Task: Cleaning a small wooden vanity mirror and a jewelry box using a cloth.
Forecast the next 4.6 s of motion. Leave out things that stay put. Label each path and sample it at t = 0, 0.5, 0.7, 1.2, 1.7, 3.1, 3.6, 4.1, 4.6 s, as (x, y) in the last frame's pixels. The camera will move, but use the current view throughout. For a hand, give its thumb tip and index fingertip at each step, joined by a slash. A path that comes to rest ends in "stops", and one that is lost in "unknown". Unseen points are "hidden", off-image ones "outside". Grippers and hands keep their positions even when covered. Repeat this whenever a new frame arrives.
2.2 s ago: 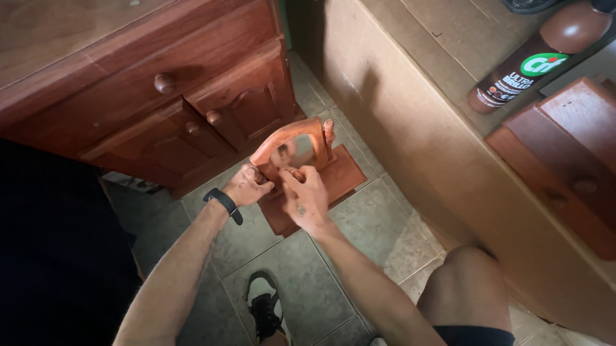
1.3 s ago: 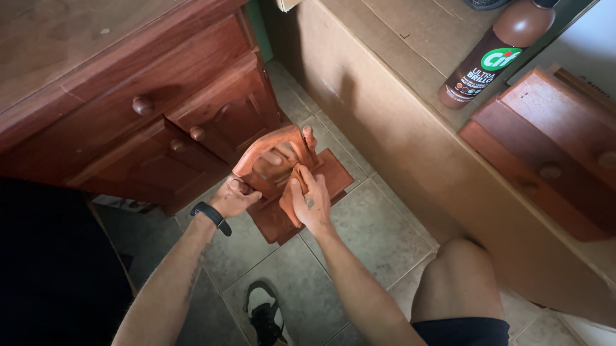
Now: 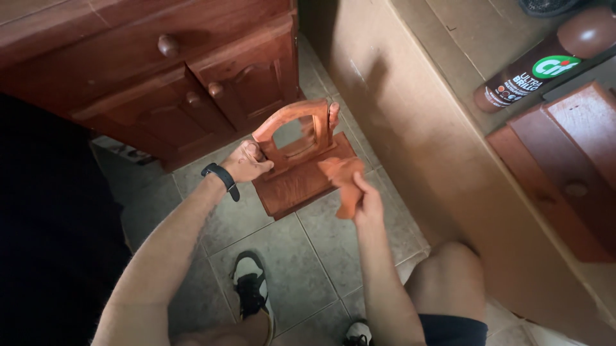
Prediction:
orange cleaning cloth: (345, 184) (345, 193) (324, 198) (341, 158) (338, 142) (299, 163) (307, 131) (310, 148) (295, 171)
left hand: (269, 158)/(256, 159) (271, 171)/(261, 169) (270, 168)/(256, 167) (272, 168)/(259, 164) (274, 167)/(258, 166) (272, 158)/(261, 161) (272, 165)/(275, 166) (271, 167)/(262, 167) (271, 164)/(257, 162)
right hand: (358, 174)/(350, 168) (367, 178)/(352, 167) (333, 191)/(329, 177) (311, 164)/(320, 155) (305, 152)/(309, 143) (290, 170)/(284, 165) (286, 142)/(285, 131) (304, 152)/(313, 134) (295, 166)/(293, 156)

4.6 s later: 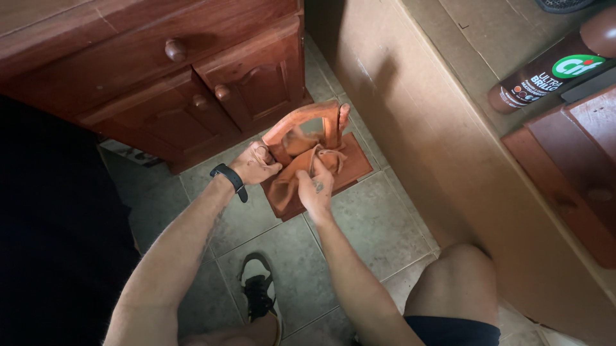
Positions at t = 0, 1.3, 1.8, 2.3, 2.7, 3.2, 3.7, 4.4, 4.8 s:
orange cleaning cloth: (300, 175) (291, 184) (295, 184) (316, 166) (287, 179) (310, 178) (308, 181) (299, 191) (294, 184)
left hand: (276, 168)/(261, 166) (273, 166)/(270, 165) (274, 165)/(264, 169) (279, 178)/(278, 174) (276, 172)/(269, 172) (279, 170)/(266, 166) (279, 168)/(278, 167) (277, 168)/(264, 167) (278, 169)/(267, 166)
right hand: (300, 170)/(299, 160) (290, 178)/(293, 158) (292, 178)/(291, 159) (317, 154)/(320, 130) (287, 164)/(294, 140) (311, 174)/(325, 151) (310, 176)/(321, 151) (296, 185)/(304, 158) (300, 174)/(304, 154)

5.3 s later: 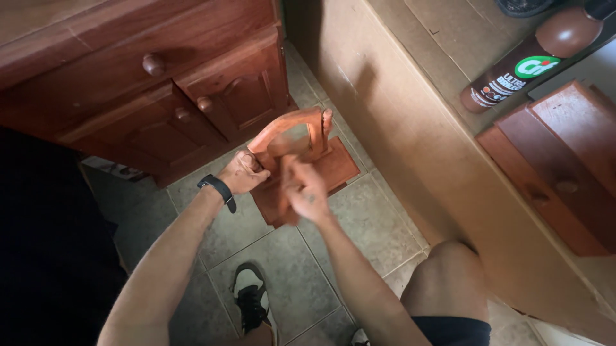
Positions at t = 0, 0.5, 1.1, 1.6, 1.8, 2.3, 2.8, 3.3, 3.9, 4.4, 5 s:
orange cleaning cloth: (287, 189) (290, 185) (288, 191) (279, 201) (300, 181) (278, 195) (300, 174) (281, 192) (281, 186) (278, 188) (284, 190)
right hand: (291, 183)/(289, 163) (290, 178)/(301, 154) (288, 185)/(303, 160) (281, 194)/(292, 170) (299, 173)/(310, 151) (281, 189)/(290, 161) (298, 168)/(304, 141) (284, 187)/(286, 159) (282, 182)/(282, 152) (275, 187)/(272, 157) (281, 189)/(278, 159)

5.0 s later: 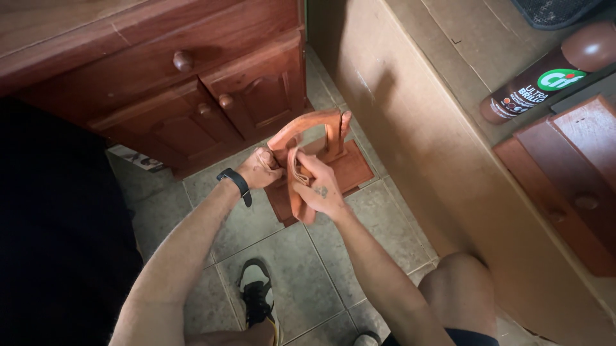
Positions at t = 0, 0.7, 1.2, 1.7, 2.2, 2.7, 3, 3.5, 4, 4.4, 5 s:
orange cleaning cloth: (299, 184) (320, 179) (314, 182) (314, 178) (301, 186) (314, 161) (289, 180) (292, 176) (290, 178) (295, 177) (306, 187)
right hand: (297, 182)/(295, 152) (318, 173)/(329, 148) (314, 179)/(321, 153) (314, 173)/(323, 145) (299, 186)/(300, 160) (314, 155)/(328, 127) (288, 177)/(294, 146) (291, 173)/(293, 141) (287, 182)/(288, 156) (292, 188)/(289, 168) (309, 184)/(314, 159)

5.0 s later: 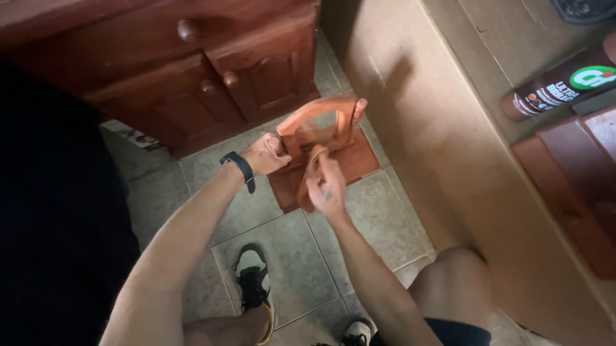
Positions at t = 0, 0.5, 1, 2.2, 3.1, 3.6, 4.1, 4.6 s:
orange cleaning cloth: (310, 178) (313, 178) (319, 159) (312, 176) (306, 182) (309, 153) (294, 188) (314, 172)
right hand: (313, 175)/(320, 151) (309, 176)/(316, 153) (318, 153)/(336, 128) (314, 171)/(329, 149) (303, 177)/(311, 156) (305, 152)/(324, 124) (295, 179)/(297, 164) (319, 163)/(326, 142)

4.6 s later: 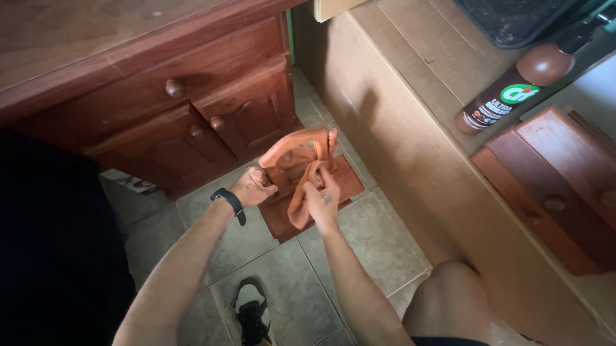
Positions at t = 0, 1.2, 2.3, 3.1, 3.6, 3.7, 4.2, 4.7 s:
orange cleaning cloth: (304, 193) (298, 197) (301, 209) (335, 215) (353, 195) (359, 193) (413, 40) (420, 63)
left hand: (273, 189)/(263, 189) (275, 189)/(264, 190) (278, 192)/(265, 192) (270, 192)/(259, 195) (271, 189)/(259, 188) (271, 191)/(261, 186) (234, 205)/(238, 182) (280, 245)/(274, 252)
right hand: (308, 184)/(312, 164) (295, 208)/(297, 180) (299, 202)/(305, 178) (342, 212)/(328, 184) (355, 188)/(362, 167) (361, 184)/(367, 163) (383, 72)/(415, 27) (375, 97)/(399, 61)

